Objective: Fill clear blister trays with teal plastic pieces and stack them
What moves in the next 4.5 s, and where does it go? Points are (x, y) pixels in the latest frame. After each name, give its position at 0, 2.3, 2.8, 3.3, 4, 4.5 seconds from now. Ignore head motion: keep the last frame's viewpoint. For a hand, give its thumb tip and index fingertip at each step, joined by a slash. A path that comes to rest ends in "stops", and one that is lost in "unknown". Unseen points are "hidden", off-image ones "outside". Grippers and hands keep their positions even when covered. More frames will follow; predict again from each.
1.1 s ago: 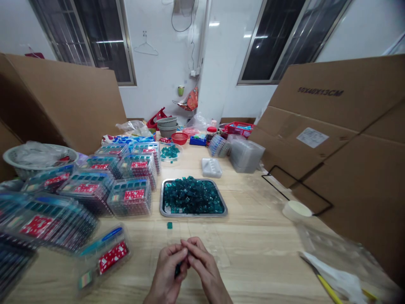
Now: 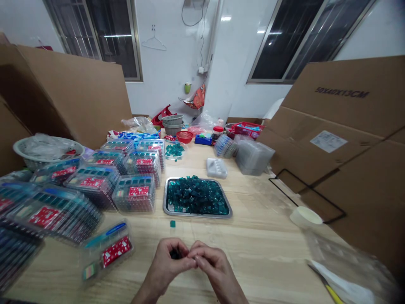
teal square plastic piece: hidden hidden (165, 243) (169, 261) (169, 266) (171, 265)
right hand: (194, 256)/(187, 262) (186, 144)/(183, 142) (171, 244)/(165, 241) (177, 263)/(173, 256) (174, 269)/(174, 267) (175, 267)/(174, 265)

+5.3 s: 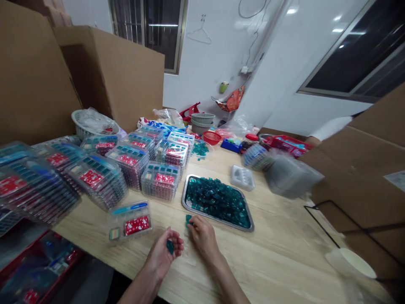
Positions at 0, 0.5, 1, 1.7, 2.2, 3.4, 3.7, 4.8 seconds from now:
teal square plastic piece: hidden hidden hidden (184, 252) (182, 251) (183, 247) (183, 252) (191, 232)
right hand: (191, 223)/(188, 226) (187, 223)/(183, 229) (189, 224)/(183, 225) (185, 243)/(184, 247) (188, 257)/(183, 258) (184, 252)/(185, 246) (182, 256)/(181, 248) (192, 234)/(191, 231)

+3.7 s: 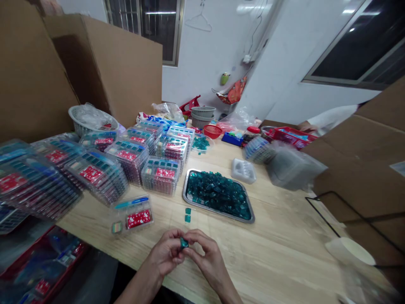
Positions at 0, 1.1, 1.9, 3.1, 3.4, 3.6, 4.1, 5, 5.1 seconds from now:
teal square plastic piece: (184, 244) (193, 225) (186, 222) stops
teal square plastic piece: hidden hidden hidden (195, 222) (188, 234) (188, 242) (189, 228) stops
left hand: (187, 244)/(184, 236) (182, 230)/(178, 232) (184, 230)/(180, 232) (195, 226)/(192, 223) (193, 237)/(193, 236) (190, 243)/(191, 244) (187, 239)/(184, 241) (186, 235)/(182, 240) (185, 233)/(181, 240)
right hand: (183, 248)/(183, 240) (194, 226)/(192, 224) (189, 222)/(184, 231) (200, 222)/(198, 219) (193, 234)/(193, 236) (193, 246)/(192, 242) (190, 230)/(188, 231) (211, 204)/(207, 205) (209, 206)/(206, 206)

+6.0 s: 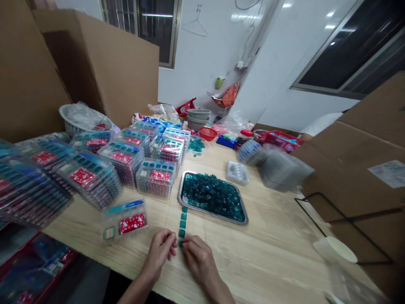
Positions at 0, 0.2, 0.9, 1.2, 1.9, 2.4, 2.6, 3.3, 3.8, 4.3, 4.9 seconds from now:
left hand: (177, 232)/(176, 242) (178, 232)/(176, 243) (179, 232)/(177, 243) (178, 236)/(178, 242) (176, 249)/(181, 248) (176, 246)/(180, 248) (176, 247)/(179, 249) (176, 238)/(182, 240) (177, 236)/(183, 237) (182, 239)/(183, 241) (182, 241)/(183, 242)
right hand: (185, 246)/(179, 251) (185, 246)/(179, 252) (187, 244)/(182, 249) (189, 251)/(184, 253) (189, 252)/(185, 248) (190, 250)/(187, 247) (189, 253)/(185, 250) (188, 242)/(187, 242) (190, 239)/(184, 246) (190, 243)/(184, 244) (186, 242)/(187, 240)

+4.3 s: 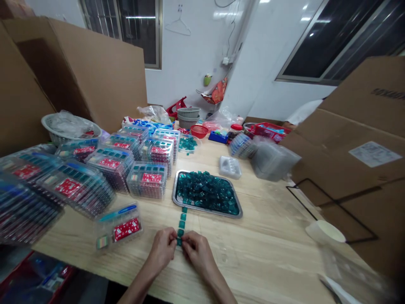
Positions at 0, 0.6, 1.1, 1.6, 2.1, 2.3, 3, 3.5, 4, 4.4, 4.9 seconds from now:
clear blister tray: (173, 226) (173, 226) (173, 226) (172, 227) (164, 225) stops
clear blister tray: hidden (224, 256) (224, 256) (224, 256) (217, 251) (211, 245) (198, 242) (197, 254) stops
teal square plastic piece: (183, 217) (184, 216) (184, 216) (183, 217) (176, 216) stops
teal square plastic piece: (182, 225) (182, 224) (183, 224) (182, 225) (173, 224) stops
teal square plastic piece: (180, 232) (181, 232) (181, 232) (181, 232) (172, 232) stops
teal square plastic piece: (179, 242) (180, 242) (181, 240) (179, 243) (169, 241) stops
teal square plastic piece: hidden hidden hidden hidden hidden hidden (216, 211) (206, 241) (207, 253) (205, 227) (204, 228)
left hand: (178, 240)/(179, 241) (178, 242)/(179, 243) (180, 239)/(183, 245) (174, 241)/(180, 245) (165, 237)/(169, 242) (177, 234)/(180, 233) (204, 257)/(206, 244) (202, 241)/(208, 240) (203, 250)/(206, 247) (199, 248)/(201, 245) (199, 249)/(201, 248)
right hand: (186, 243)/(180, 245) (181, 243)/(183, 241) (188, 242)/(182, 245) (186, 242)/(178, 246) (208, 233)/(201, 229) (221, 235)/(215, 227) (213, 209)/(215, 211) (207, 240)/(206, 237) (208, 251)/(207, 249) (209, 228)/(205, 229) (208, 226)/(205, 229)

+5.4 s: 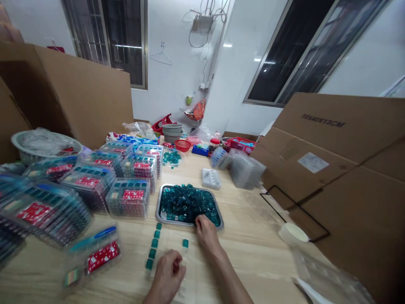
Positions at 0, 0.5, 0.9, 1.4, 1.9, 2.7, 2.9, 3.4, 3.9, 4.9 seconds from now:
teal square plastic piece: hidden (197, 223) (181, 247) (176, 257) (192, 252) (184, 251) stops
teal square plastic piece: hidden hidden hidden hidden hidden hidden (189, 221) (184, 252) (185, 260) (184, 260)
left hand: (181, 266)/(183, 266) (182, 261)/(183, 261) (184, 249)/(183, 243) (180, 257)/(177, 253) (184, 266)/(179, 264) (180, 268)/(179, 268) (181, 266)/(178, 267) (185, 254)/(180, 253) (181, 262)/(185, 262) (179, 257)/(184, 260)
right hand: (199, 220)/(194, 224) (199, 224)/(195, 227) (186, 252)/(185, 259) (181, 263)/(178, 258) (191, 252)/(192, 252) (191, 222)/(185, 220) (191, 223)/(187, 223) (184, 254)/(186, 255) (190, 259)/(188, 262) (192, 224)/(188, 220)

